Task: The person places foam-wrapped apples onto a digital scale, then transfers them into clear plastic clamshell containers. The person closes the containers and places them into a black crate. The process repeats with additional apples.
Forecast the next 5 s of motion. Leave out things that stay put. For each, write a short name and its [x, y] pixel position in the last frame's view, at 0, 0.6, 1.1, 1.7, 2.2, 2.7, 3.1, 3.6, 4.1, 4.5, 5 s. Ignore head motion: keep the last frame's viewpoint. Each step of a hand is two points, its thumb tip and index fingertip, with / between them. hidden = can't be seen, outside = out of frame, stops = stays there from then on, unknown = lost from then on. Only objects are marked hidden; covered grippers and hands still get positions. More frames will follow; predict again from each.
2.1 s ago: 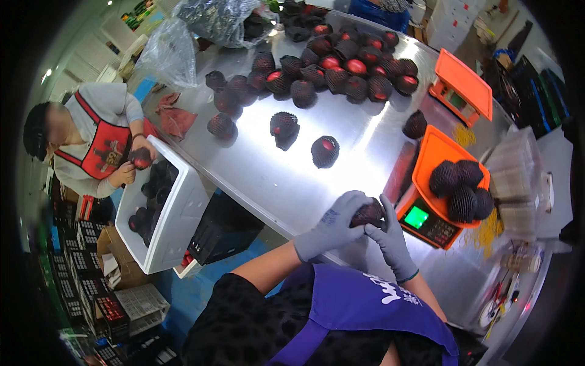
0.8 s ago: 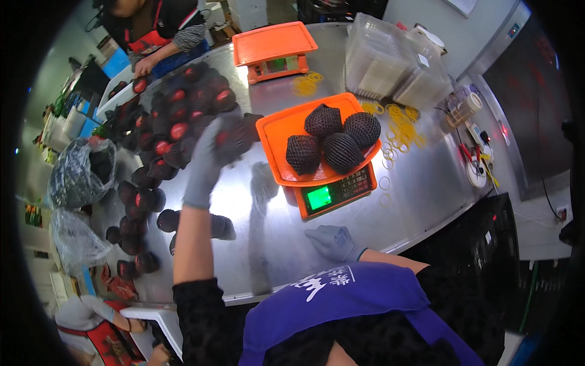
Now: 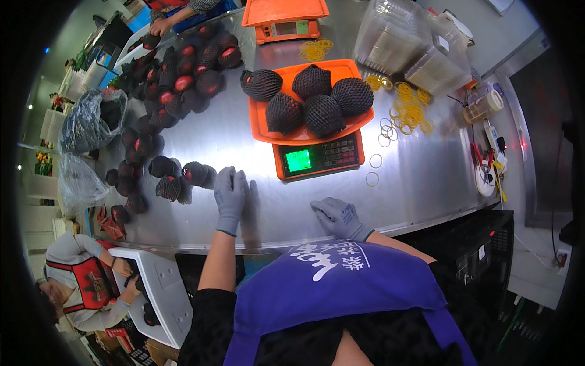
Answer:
apple in black foam net: [262, 84] [262, 84] [268, 78] [218, 148] stops
apple in black foam net: [135, 203] [135, 203] [135, 203] [135, 203] [138, 189] [275, 82] stops
left hand: [239, 174]/[233, 168] [255, 187]/[245, 177] [264, 184]/[255, 173] [153, 190]/[144, 188] [138, 183]/[133, 182] [287, 87]/[278, 65] [211, 113]/[215, 108] [229, 180]/[244, 182] [225, 181]/[240, 183] [226, 183]/[237, 184] [234, 179]/[241, 182]

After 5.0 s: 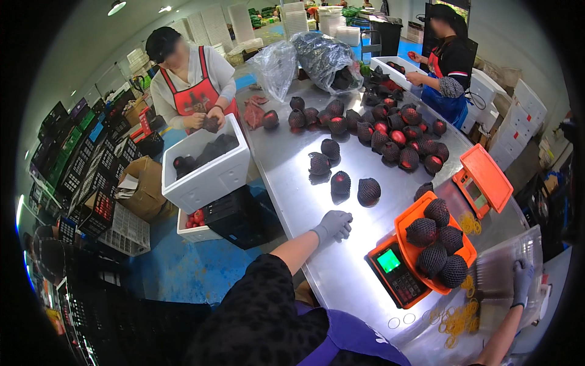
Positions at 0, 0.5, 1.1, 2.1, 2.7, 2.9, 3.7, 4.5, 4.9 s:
apple in black foam net: [421, 231] [421, 231] [421, 231] [421, 231] [421, 231] [421, 231] [421, 231] [427, 315] [412, 350]
apple in black foam net: [431, 260] [431, 260] [431, 260] [431, 260] [431, 260] [431, 260] [431, 260] [424, 338] outside
apple in black foam net: [452, 271] [452, 271] [452, 271] [452, 271] [452, 271] [452, 271] [454, 269] [435, 358] outside
clear plastic clamshell container: hidden hidden [523, 272] [475, 338] [423, 359] [430, 362] stops
left hand: [352, 216]/[350, 223] [351, 215]/[350, 221] [343, 209]/[343, 216] [342, 207]/[343, 213] [346, 209]/[345, 215] [347, 213]/[347, 218] [402, 234]/[422, 201] [405, 337]/[442, 319] outside/[419, 359]
right hand: [518, 263]/[518, 262] [516, 263]/[516, 260] [517, 259]/[516, 256] outside/[454, 362] outside [408, 355]/[412, 346] [444, 280]/[475, 265] [414, 352]/[447, 350] outside

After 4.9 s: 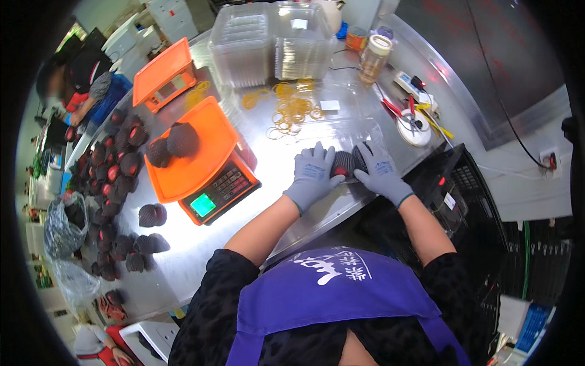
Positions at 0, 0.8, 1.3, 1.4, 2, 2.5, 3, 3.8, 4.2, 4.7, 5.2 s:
apple in black foam net: [159, 153] [182, 144] [203, 138] [252, 134] [323, 146] [313, 140] [313, 140] [313, 140] [313, 140] hidden hidden
apple in black foam net: [317, 165] [310, 165] [304, 165] [304, 165] [304, 165] [304, 165] [304, 165] [304, 165] [304, 165] hidden hidden
apple in black foam net: [183, 140] [193, 132] [344, 109] [362, 115] [353, 141] [343, 138] [343, 138] [343, 138] [343, 138] hidden hidden
clear plastic clamshell container: [343, 142] [343, 142] [343, 142] [343, 142] [343, 142] [343, 142] [343, 142] [343, 142] [328, 149] [327, 159] [337, 150]
left hand: [341, 182]/[334, 152] [194, 139]/[183, 117] [220, 148]/[205, 120] [266, 145]/[256, 112] [348, 154]/[336, 128] [264, 131]/[262, 129] [262, 122]/[259, 124] [317, 122]/[313, 120] [271, 105]/[287, 116] [291, 171]/[273, 157] [302, 178]/[302, 172]
right hand: [359, 173]/[363, 141] [211, 140]/[195, 112] [339, 119]/[351, 90] [354, 124]/[365, 95] [350, 151]/[349, 123] [386, 144]/[386, 140] [376, 136]/[376, 128] [341, 123]/[326, 115] [374, 150]/[373, 148] [380, 167]/[371, 168] [334, 148]/[332, 152]

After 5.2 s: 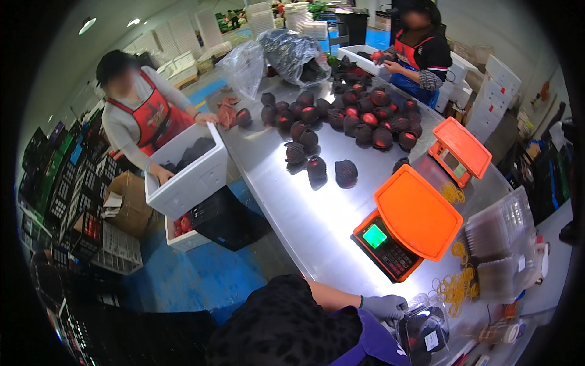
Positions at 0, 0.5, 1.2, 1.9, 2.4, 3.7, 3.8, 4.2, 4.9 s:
clear plastic clamshell container: [424, 335] [426, 332] [423, 331] [447, 349] [390, 292] outside outside outside hidden
left hand: [403, 317]/[406, 313] [400, 318]/[407, 311] [418, 310]/[412, 306] [436, 305]/[440, 300] [364, 114]/[364, 94] [390, 304]/[411, 299] [387, 301]/[405, 294] [367, 304]/[381, 296] [370, 317]/[374, 310]
right hand: [425, 332]/[420, 330] [426, 321]/[422, 319] [429, 324]/[426, 320] [468, 336]/[470, 324] [433, 289]/[434, 273] outside outside outside outside

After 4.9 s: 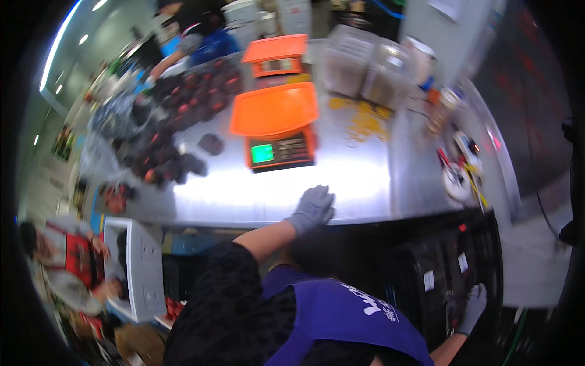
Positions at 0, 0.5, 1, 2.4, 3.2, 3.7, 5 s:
clear plastic clamshell container: hidden hidden hidden [361, 51] [374, 104] [362, 169] hidden
left hand: [334, 208]/[330, 201] [293, 196]/[293, 185] [210, 181]/[205, 174] [204, 182]/[198, 177] [205, 178]/[200, 173] [212, 179]/[206, 171] [147, 165]/[135, 164]
right hand: [475, 288]/[477, 286] [363, 193]/[365, 178] [339, 104]/[342, 97] [347, 51]/[349, 53] [399, 140]/[395, 137] [407, 168]/[400, 153] [188, 135]/[182, 119]

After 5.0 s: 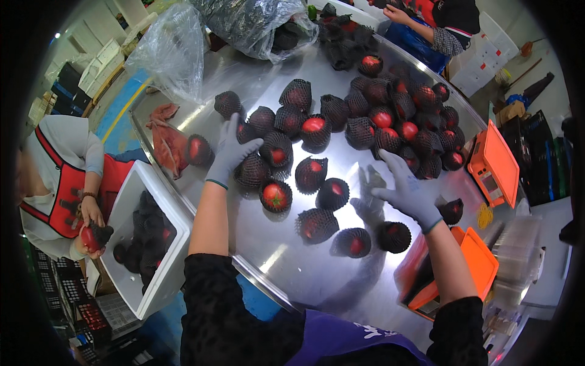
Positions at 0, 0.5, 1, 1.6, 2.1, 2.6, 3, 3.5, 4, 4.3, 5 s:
apple in black foam net: [244, 133] [260, 138] [280, 138] [398, 229] [454, 279] stops
apple in black foam net: [262, 121] [269, 115] [301, 105] [476, 278] [482, 284] stops
apple in black foam net: [290, 121] [292, 116] [338, 111] [482, 286] stops
apple in black foam net: [315, 130] [310, 133] [355, 145] [477, 300] stops
apple in black foam net: [296, 95] [296, 95] [296, 95] [296, 95] [296, 95] [285, 118] [272, 112] [467, 309] [452, 282] stops
left hand: [259, 142]/[234, 114] [274, 139]/[264, 104] [293, 148]/[288, 91] [461, 303]/[481, 261] [372, 226]/[368, 188] [289, 132]/[285, 110] [280, 123]/[274, 101] [450, 312]/[485, 304] [460, 306]/[493, 283] [380, 274]/[385, 239] [370, 276]/[375, 248]
right hand: [377, 192]/[383, 152] [307, 149]/[302, 108] [347, 158]/[343, 105] [470, 307]/[492, 275] [470, 336]/[493, 319] [417, 350]/[434, 335] [397, 347]/[411, 335] [397, 345]/[407, 331] [414, 358]/[424, 346] [440, 351]/[452, 339] [430, 348]/[435, 340]

